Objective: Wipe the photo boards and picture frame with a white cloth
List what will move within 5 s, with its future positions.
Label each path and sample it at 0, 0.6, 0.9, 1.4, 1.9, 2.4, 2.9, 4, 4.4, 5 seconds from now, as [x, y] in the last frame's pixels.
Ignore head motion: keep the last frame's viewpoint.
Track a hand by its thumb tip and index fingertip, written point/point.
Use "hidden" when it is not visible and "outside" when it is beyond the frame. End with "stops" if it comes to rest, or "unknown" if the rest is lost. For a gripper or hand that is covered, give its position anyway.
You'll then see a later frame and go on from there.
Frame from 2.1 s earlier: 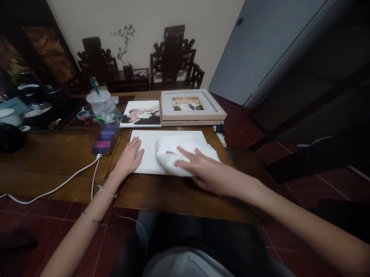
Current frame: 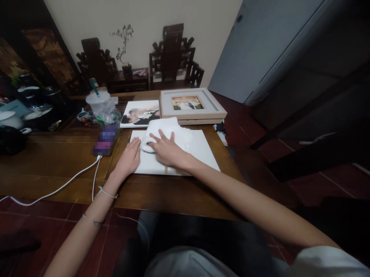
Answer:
white cloth: [166, 138] [168, 159] [167, 138] [166, 162] [156, 133] [177, 130] [212, 168] [212, 172] [195, 137] [200, 178]
left hand: [139, 149]/[143, 140] [139, 150]/[144, 141] [137, 143]/[138, 135] [129, 137]/[135, 133] [143, 147]/[147, 146] [143, 148]/[145, 144] stops
right hand: [162, 151]/[148, 145] [175, 179]/[157, 176] [159, 152]/[148, 146] [164, 181]/[154, 184] [148, 140]/[142, 140] [169, 133]/[163, 133] [223, 191]/[194, 188] [235, 193]/[208, 195] [196, 145]/[179, 145] [216, 205]/[186, 206]

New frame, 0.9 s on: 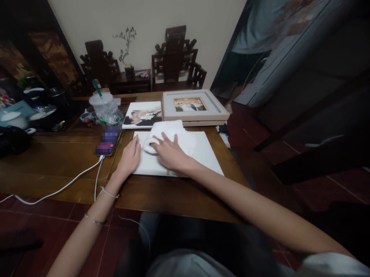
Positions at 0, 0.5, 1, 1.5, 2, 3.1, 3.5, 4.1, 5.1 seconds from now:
white cloth: [169, 139] [168, 163] [158, 134] [180, 132] [214, 170] [215, 174] [198, 138] [203, 180] [188, 178]
left hand: [139, 144]/[140, 136] [131, 138]/[137, 134] [145, 147]/[149, 147] [145, 149]/[148, 145] stops
right hand: [162, 153]/[150, 146] [166, 182]/[156, 184] [151, 141]/[144, 140] [172, 134]/[165, 134] [226, 193]/[197, 189] [239, 195]/[211, 197] [198, 146]/[181, 147] [218, 207]/[188, 208] [194, 202]/[169, 201]

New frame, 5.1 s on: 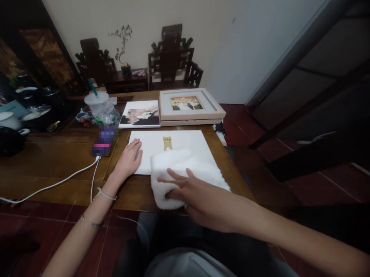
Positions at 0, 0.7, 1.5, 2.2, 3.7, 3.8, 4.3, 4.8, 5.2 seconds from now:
white cloth: [185, 177] [177, 140] [171, 136] [167, 148] [159, 130] [170, 130] [195, 135] [205, 158] [192, 129]
right hand: [190, 202]/[166, 201] [173, 157]/[156, 152] [165, 150]/[151, 146] [166, 167]/[148, 163] [151, 128]/[149, 131] [164, 128]/[160, 129] [197, 151]/[180, 143] [222, 183]/[194, 177] [200, 142]/[184, 140]

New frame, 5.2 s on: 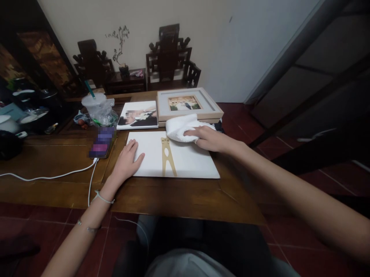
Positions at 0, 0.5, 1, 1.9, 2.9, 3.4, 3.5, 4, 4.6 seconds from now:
white cloth: [190, 129] [205, 167] [194, 138] [193, 140] [177, 138] [176, 174] [177, 177] [163, 137] [165, 162]
right hand: [198, 143]/[182, 140] [224, 197]/[194, 189] [197, 158]/[177, 150] [197, 157]/[177, 151] [178, 153]/[160, 147] [181, 202]/[159, 196] [182, 203]/[160, 200] [158, 152]/[144, 147] [172, 182]/[154, 184]

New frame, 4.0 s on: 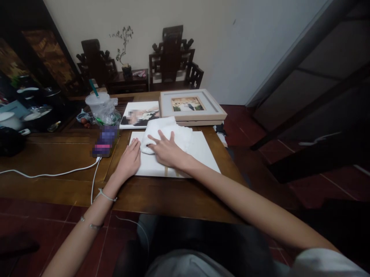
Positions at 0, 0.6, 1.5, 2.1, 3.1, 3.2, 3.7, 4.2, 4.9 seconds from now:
white cloth: [166, 137] [169, 161] [168, 159] [152, 132] [204, 155] [198, 144] [198, 140] [200, 152] [194, 171]
left hand: [139, 151]/[142, 141] [139, 153]/[142, 142] [136, 143]/[139, 137] [140, 150]/[143, 142] stops
right hand: [161, 152]/[147, 146] [176, 182]/[157, 183] [168, 176]/[154, 177] [146, 132]/[141, 135] [223, 176]/[198, 177] [212, 160]/[193, 162] [204, 160]/[186, 157] [211, 170]/[189, 167] [201, 198]/[173, 194]

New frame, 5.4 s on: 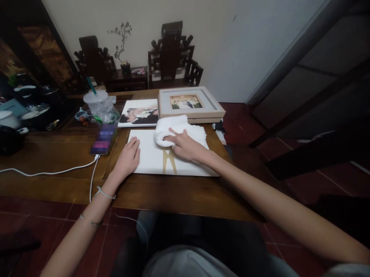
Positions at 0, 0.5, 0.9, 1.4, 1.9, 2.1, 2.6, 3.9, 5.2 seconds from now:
white cloth: [179, 133] [183, 169] [181, 141] [179, 164] [173, 134] [172, 140] [168, 162] [159, 136] [180, 132]
left hand: [139, 149]/[142, 141] [140, 149]/[142, 141] [140, 149]/[142, 141] [140, 149]/[142, 141] [140, 149]/[142, 141] [140, 149]/[142, 141] [139, 149]/[142, 141] [130, 139]/[134, 135] [140, 149]/[141, 141]
right hand: [178, 148]/[161, 144] [186, 198]/[166, 193] [182, 159]/[164, 154] [182, 191]/[163, 187] [174, 149]/[157, 146] [169, 159]/[153, 152] [175, 182]/[158, 183] [145, 154]/[139, 148] [175, 127]/[170, 131]

